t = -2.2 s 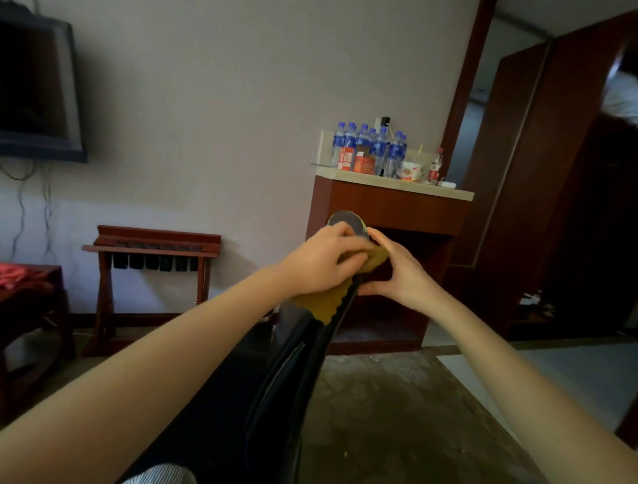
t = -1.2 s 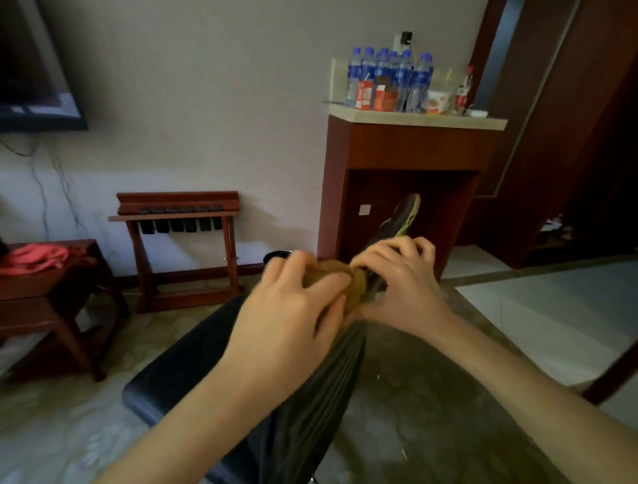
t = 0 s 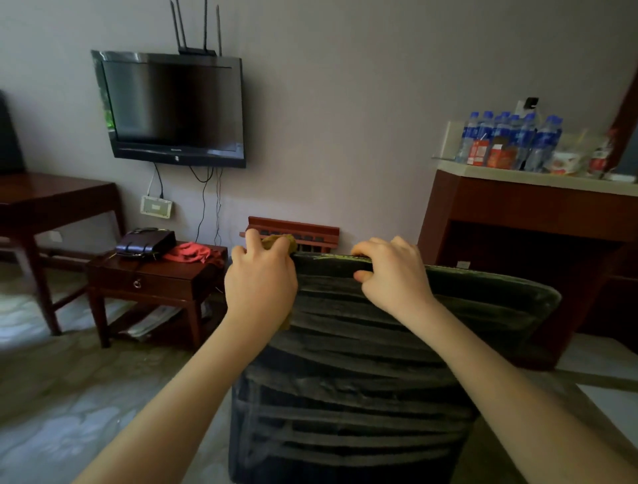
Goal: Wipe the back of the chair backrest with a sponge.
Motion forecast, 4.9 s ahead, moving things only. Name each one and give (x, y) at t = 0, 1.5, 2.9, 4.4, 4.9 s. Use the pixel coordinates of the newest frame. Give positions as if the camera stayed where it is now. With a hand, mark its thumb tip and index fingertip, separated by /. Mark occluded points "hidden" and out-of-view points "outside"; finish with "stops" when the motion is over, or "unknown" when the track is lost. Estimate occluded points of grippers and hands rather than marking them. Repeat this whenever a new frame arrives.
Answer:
yellow cleaning cloth: (279, 245) (225, 255) (229, 255) (208, 305) (212, 292)
black office chair: (364, 364) (320, 334) (287, 330) (261, 336) (271, 344)
left hand: (281, 251)/(281, 238) (234, 209)/(233, 205) (236, 212)/(241, 207) (232, 263)/(245, 257) (226, 252)/(236, 244)
right hand: (351, 263)/(346, 239) (345, 280)/(332, 256) (310, 333)/(285, 256) (228, 295)/(241, 239) (222, 289)/(234, 243)

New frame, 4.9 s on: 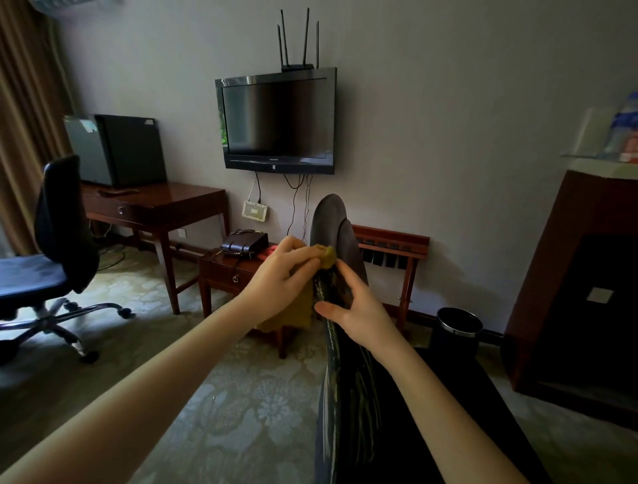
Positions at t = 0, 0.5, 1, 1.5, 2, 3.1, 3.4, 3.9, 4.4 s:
yellow cleaning cloth: (301, 301) (330, 331) (364, 282) (331, 260) (326, 274) (326, 307) (345, 339) (305, 288) (314, 287)
black office chair: (359, 369) (357, 395) (357, 395) (332, 334) (336, 355) (335, 382) (331, 376) (317, 410) (333, 387)
left hand: (317, 261)/(328, 254) (336, 278)/(350, 263) (298, 229)/(308, 223) (309, 234)/(326, 242) (311, 237)/(331, 248) (310, 237)/(329, 244) (300, 239)/(315, 243) (315, 284)/(316, 272) (320, 290)/(316, 266)
right hand: (311, 300)/(326, 252) (317, 321)/(333, 266) (356, 257)/(360, 232) (326, 255)/(324, 232) (323, 276)/(326, 247) (327, 311)/(334, 281) (345, 332)/(346, 301) (314, 304)/(303, 260) (304, 342)/(340, 291)

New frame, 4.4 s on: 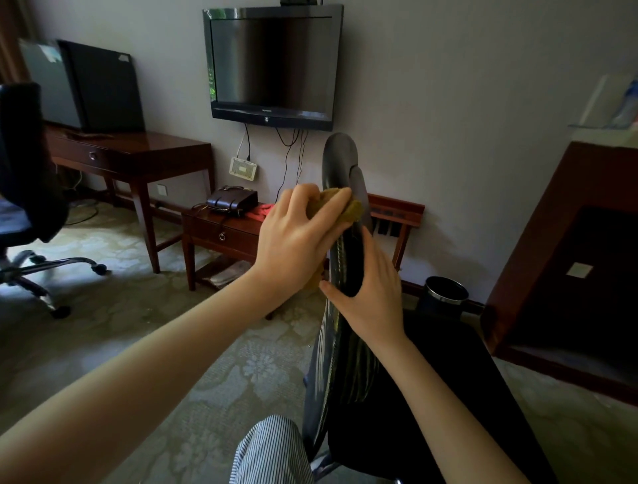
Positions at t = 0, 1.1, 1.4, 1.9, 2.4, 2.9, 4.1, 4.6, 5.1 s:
yellow cleaning cloth: (337, 210) (332, 249) (334, 239) (337, 266) (335, 313) (382, 292) (360, 263) (354, 205) (346, 235)
black office chair: (351, 324) (347, 294) (345, 293) (343, 296) (346, 287) (344, 268) (353, 290) (351, 280) (347, 279)
left hand: (347, 211)/(340, 186) (336, 244)/(338, 221) (336, 243)/(337, 225) (332, 267)/(336, 256) (337, 317)/(338, 307) (386, 244)/(394, 246) (337, 250)/(312, 209) (337, 247)/(311, 207) (333, 246)/(310, 206)
right hand: (317, 277)/(358, 226) (310, 309)/(367, 261) (315, 311)/(364, 269) (316, 313)/(361, 271) (323, 301)/(361, 269) (382, 265)/(383, 243) (363, 277)/(353, 245) (353, 213)/(341, 190) (348, 244)/(338, 211)

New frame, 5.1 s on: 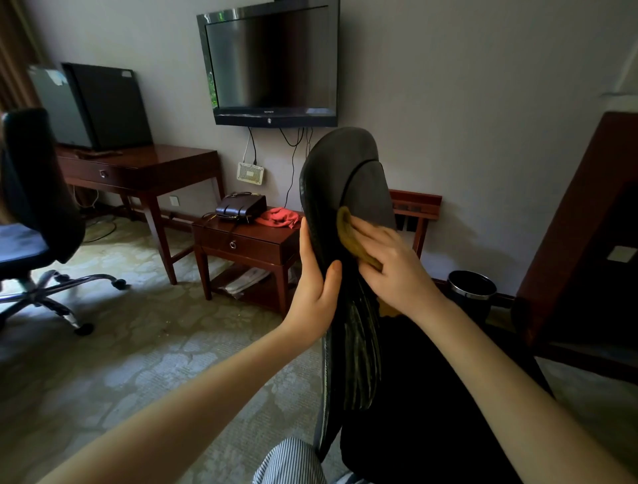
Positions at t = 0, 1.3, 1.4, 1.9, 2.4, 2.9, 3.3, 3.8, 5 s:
yellow cleaning cloth: (354, 245) (382, 299) (375, 275) (378, 342) (371, 292) (371, 277) (343, 279) (359, 338) (346, 311)
black office chair: (357, 299) (354, 304) (353, 303) (355, 300) (348, 303) (354, 310) (343, 315) (349, 298) (349, 274)
left hand: (339, 260)/(309, 216) (328, 251)/(301, 213) (329, 250)/(302, 211) (325, 248)/(297, 212) (324, 247)/(296, 212) (326, 249)/(301, 212) (323, 251)/(298, 213) (321, 252)/(297, 215) (328, 265)/(302, 222)
right hand: (356, 255)/(342, 218) (382, 312)/(375, 271) (373, 287)/(371, 244) (382, 360)/(375, 323) (367, 307)/(364, 264) (382, 295)/(367, 261) (356, 292)/(341, 272) (383, 344)/(358, 322) (361, 317)/(343, 294)

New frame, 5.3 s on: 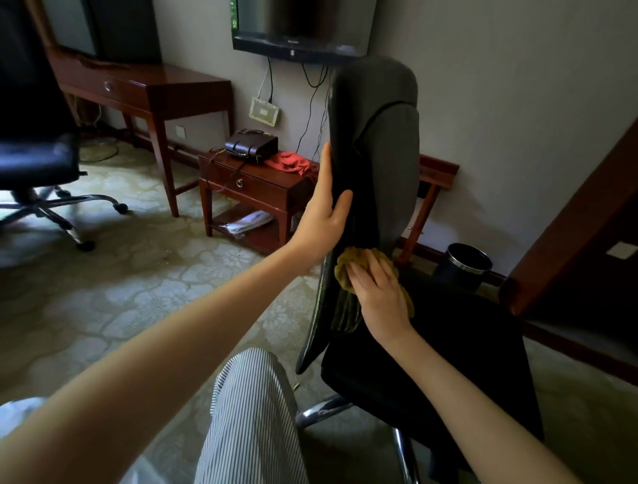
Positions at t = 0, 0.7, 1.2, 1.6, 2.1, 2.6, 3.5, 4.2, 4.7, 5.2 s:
yellow cleaning cloth: (357, 267) (366, 268) (349, 331) (377, 274) (363, 333) (348, 272) (351, 349) (336, 341) (352, 297) (346, 328)
black office chair: (371, 230) (371, 226) (367, 253) (368, 240) (372, 254) (375, 246) (372, 263) (371, 264) (369, 258) (368, 264)
left hand: (348, 192)/(326, 144) (346, 223)/(324, 177) (340, 230)/(321, 187) (338, 239)/(322, 195) (340, 240)/(322, 197) (340, 241)/(325, 196) (337, 242)/(320, 199) (337, 242)/(322, 201) (337, 241)/(319, 200) (341, 245)/(325, 202)
right hand: (363, 278)/(355, 259) (378, 285)/(367, 256) (359, 366)/(353, 332) (372, 280)/(388, 243) (355, 349)/(363, 321) (344, 291)/(342, 272) (376, 376)/(360, 347) (355, 376)/(346, 340) (353, 325)/(359, 284) (342, 359)/(348, 313)

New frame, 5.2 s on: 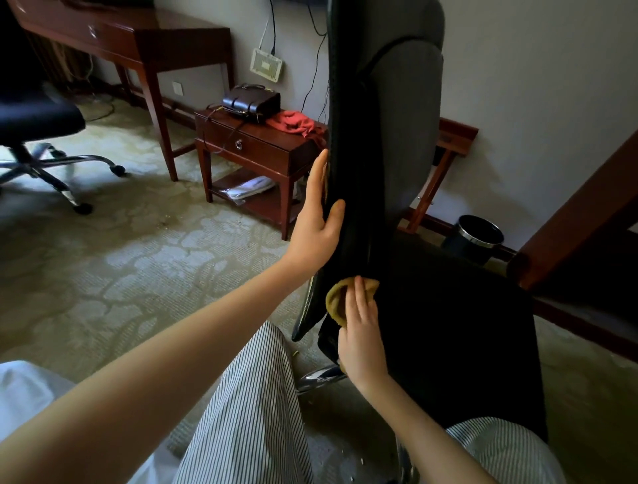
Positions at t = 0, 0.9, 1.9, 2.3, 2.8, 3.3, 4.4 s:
yellow cleaning cloth: (344, 299) (332, 117) (344, 200) (312, 280) (307, 234) (313, 268) (313, 305)
black office chair: (371, 230) (361, 209) (366, 226) (366, 262) (370, 259) (373, 259) (373, 235)
left hand: (341, 206)/(322, 155) (322, 123)/(325, 104) (336, 213)/(341, 192) (317, 281)/(311, 280) (331, 246)/(311, 221) (318, 273)/(310, 257) (313, 307)/(308, 293)
right hand: (339, 332)/(347, 283) (335, 213)/(359, 159) (334, 234)/(370, 151) (342, 240)/(317, 211) (336, 222)/(316, 206) (334, 214)/(317, 200) (319, 256)/(319, 255)

